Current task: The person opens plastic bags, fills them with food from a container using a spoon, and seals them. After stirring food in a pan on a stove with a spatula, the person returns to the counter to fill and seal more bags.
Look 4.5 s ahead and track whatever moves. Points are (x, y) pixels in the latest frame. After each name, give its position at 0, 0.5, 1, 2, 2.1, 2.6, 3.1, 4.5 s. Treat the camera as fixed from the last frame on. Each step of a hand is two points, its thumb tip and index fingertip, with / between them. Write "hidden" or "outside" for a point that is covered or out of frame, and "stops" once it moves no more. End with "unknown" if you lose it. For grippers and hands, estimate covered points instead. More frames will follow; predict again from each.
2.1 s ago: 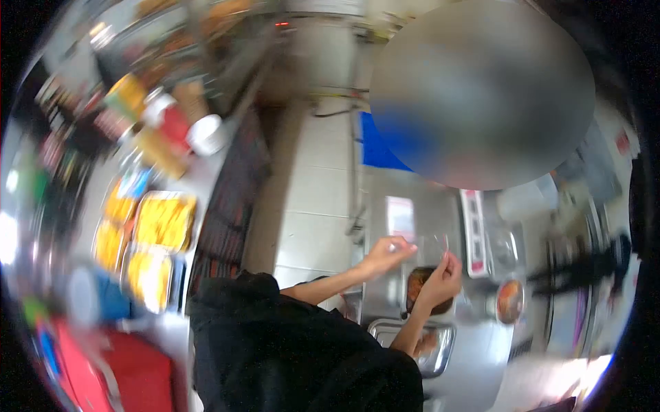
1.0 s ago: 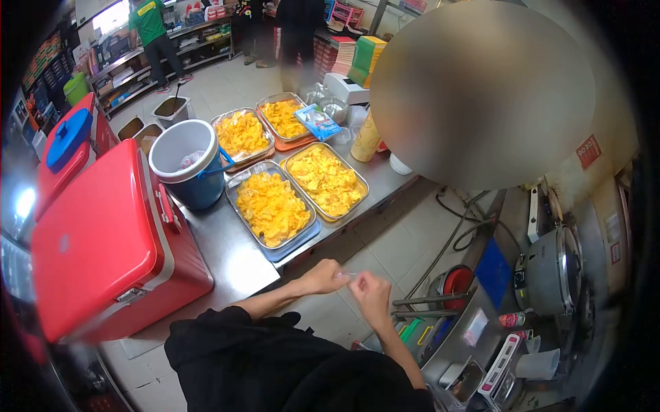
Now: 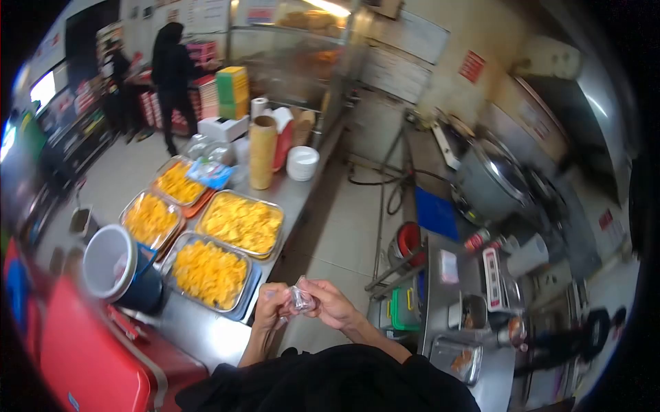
small clear zip bag: (300, 299) (392, 272) (492, 294) (449, 299) (450, 300) (452, 302) (470, 289) (487, 296)
bunch of folded zip bags: hidden (366, 270) (404, 285) (442, 298) (443, 299) (445, 299) (467, 278) (483, 287)
black serving spoon: hidden (485, 298) (479, 305) (473, 312) (467, 313) (466, 309) (488, 314) (508, 305)
left hand: (284, 290)/(288, 300) (382, 266)/(377, 271) (480, 292)/(481, 289) (453, 295)/(452, 297) (455, 295)/(454, 298) (457, 297)/(455, 301) (471, 285)/(471, 283) (490, 296)/(490, 289)
right hand: (307, 284)/(303, 290) (384, 279)/(395, 283) (499, 291)/(499, 304) (470, 324)/(469, 324) (468, 323)/(466, 325) (467, 315)/(464, 313) (490, 324)/(486, 321) (506, 315)/(506, 311)

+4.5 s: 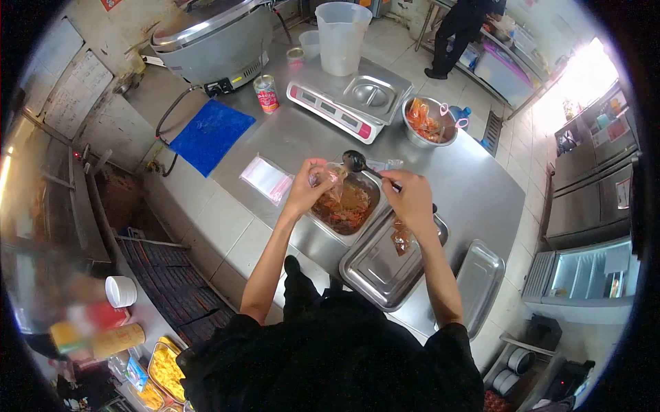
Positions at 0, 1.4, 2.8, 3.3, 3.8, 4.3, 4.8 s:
small clear zip bag: (333, 180) (335, 179) (352, 185) (370, 199) (396, 224) (393, 238) hidden
bunch of folded zip bags: (313, 179) (318, 211) (314, 183) (328, 195) (368, 217) (216, 240) (152, 248)
black serving spoon: (373, 172) (350, 228) (350, 228) (350, 228) (350, 228) hidden hidden
left hand: (335, 179)/(327, 163) (323, 176)/(327, 176) (338, 170)/(337, 173) (357, 186)/(354, 188) (394, 207)/(391, 207) (394, 225)/(392, 221) (153, 237)/(155, 237)
right hand: (388, 183)/(382, 174) (345, 185)/(340, 184) (373, 179)/(372, 171) (395, 193)/(391, 188) (406, 217)/(408, 212) (425, 237)/(424, 235) (179, 165)/(181, 152)

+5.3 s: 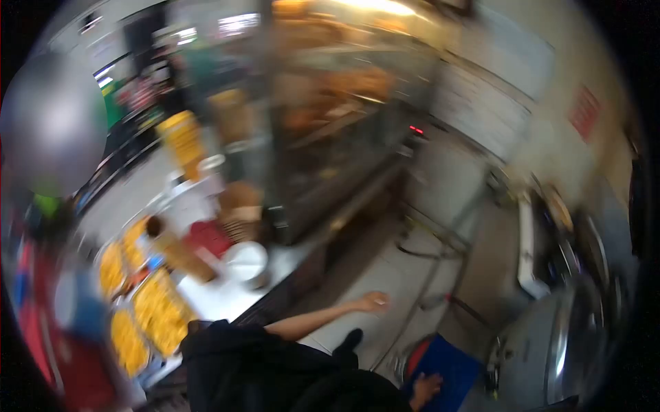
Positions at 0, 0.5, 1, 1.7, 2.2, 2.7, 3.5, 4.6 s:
dark blue-grey spatula: hidden hidden hidden hidden (553, 205) (559, 214) stops
left hand: (379, 309)/(377, 306) (338, 268)/(332, 272) (421, 192)/(418, 195) (527, 155)/(526, 156) (539, 188)/(534, 187) stops
right hand: (424, 377)/(441, 374) (468, 231)/(470, 243) (499, 181)/(503, 181) (561, 196)/(562, 195) (557, 205)/(556, 209) (561, 214)/(562, 218) stops

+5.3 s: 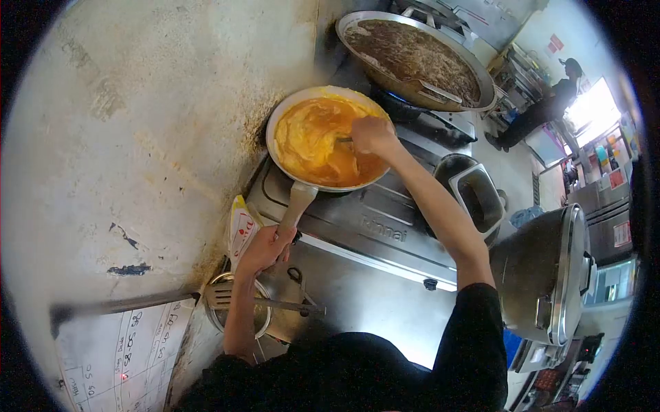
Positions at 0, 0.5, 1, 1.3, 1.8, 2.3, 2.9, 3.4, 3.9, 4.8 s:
small clear zip bag: hidden hidden hidden hidden hidden (446, 386) outside outside outside (569, 382)
bunch of folded zip bags: hidden hidden (256, 263) (254, 266) (374, 343) (448, 375) outside outside (533, 410) (567, 383)
dark blue-grey spatula: (349, 139) (365, 143) (292, 220) (292, 220) (295, 228) (295, 228) hidden hidden hidden hidden
left hand: (295, 228)/(288, 246) (276, 229)/(285, 249) (268, 250)/(264, 244) (267, 255)/(264, 250) (313, 304)/(313, 302) (456, 377)/(460, 367) outside outside outside (570, 379)/(568, 382)
right hand: (360, 142)/(361, 138) (377, 148)/(370, 153) (280, 239)/(283, 249) (274, 238)/(284, 254) (358, 313)/(358, 318) (457, 379)/(459, 375) outside outside outside (568, 382)/(568, 384)

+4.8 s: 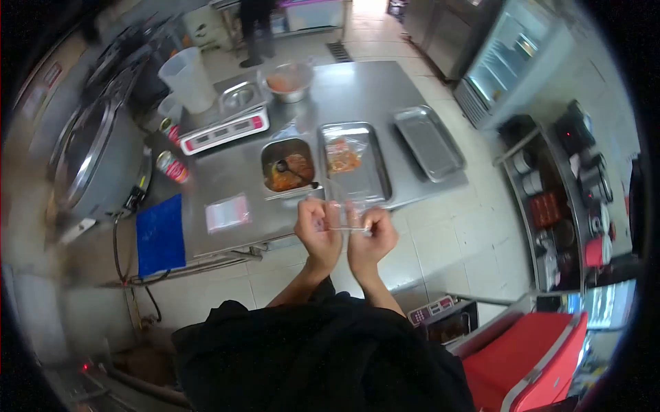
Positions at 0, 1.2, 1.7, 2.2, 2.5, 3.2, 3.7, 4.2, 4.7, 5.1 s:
small clear zip bag: (346, 213) (297, 204) (287, 197) (268, 182) (279, 168) (270, 148) (266, 148) (271, 148) (282, 157) (276, 149)
bunch of folded zip bags: (319, 224) (298, 224) (282, 216) (257, 202) (262, 177) (256, 164) (256, 165) hidden hidden hidden
black serving spoon: (296, 174) (285, 168) (287, 175) (292, 143) (282, 132) (271, 120) (293, 122) hidden hidden hidden
left hand: (333, 204)/(323, 218) (289, 208)/(290, 202) (281, 204)/(282, 201) (266, 193)/(264, 194) (278, 166)/(275, 169) (267, 150)/(254, 150) (268, 152)/(252, 152) (271, 147)/(268, 155) (264, 151)/(266, 152) (258, 157)/(258, 160)
right hand: (351, 216)/(367, 221) (296, 164)/(296, 161) (295, 167)/(292, 170) (300, 134)/(296, 139) (290, 120)/(285, 122) (291, 112)/(283, 109) (303, 119)/(303, 117) (276, 140)/(269, 150) (278, 149)/(270, 156) (268, 144)/(275, 136)

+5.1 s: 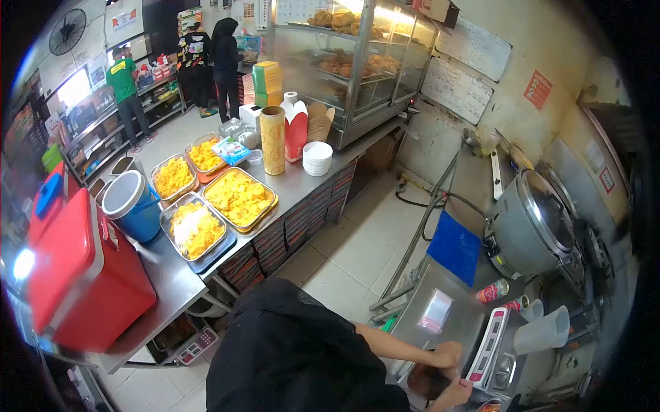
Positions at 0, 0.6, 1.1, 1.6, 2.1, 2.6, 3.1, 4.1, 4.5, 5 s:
small clear zip bag: (454, 375) (473, 360) (468, 357) (467, 356) (464, 354) (419, 405) outside hidden hidden hidden
small clear zip bag: hidden hidden hidden hidden hidden hidden (422, 387) (314, 236) (235, 228) (244, 194)
bunch of folded zip bags: hidden hidden hidden hidden hidden (419, 377) (412, 380) (287, 241) hidden hidden
left hand: (456, 361)/(454, 360) (476, 357)/(476, 352) (479, 350)/(475, 348) (477, 351)/(471, 347) (469, 349)/(463, 346) (422, 392)/(426, 389) (444, 373)/(449, 374) (303, 234)/(304, 236) (242, 215)/(238, 224) (244, 203)/(240, 210)
right hand: (464, 370)/(463, 380) (479, 368)/(478, 370) (479, 365)/(477, 364) (480, 357)/(477, 352) (471, 355)/(471, 350) outside (432, 391)/(440, 389) (323, 246)/(324, 240) (245, 228)/(246, 227) (250, 198)/(250, 198)

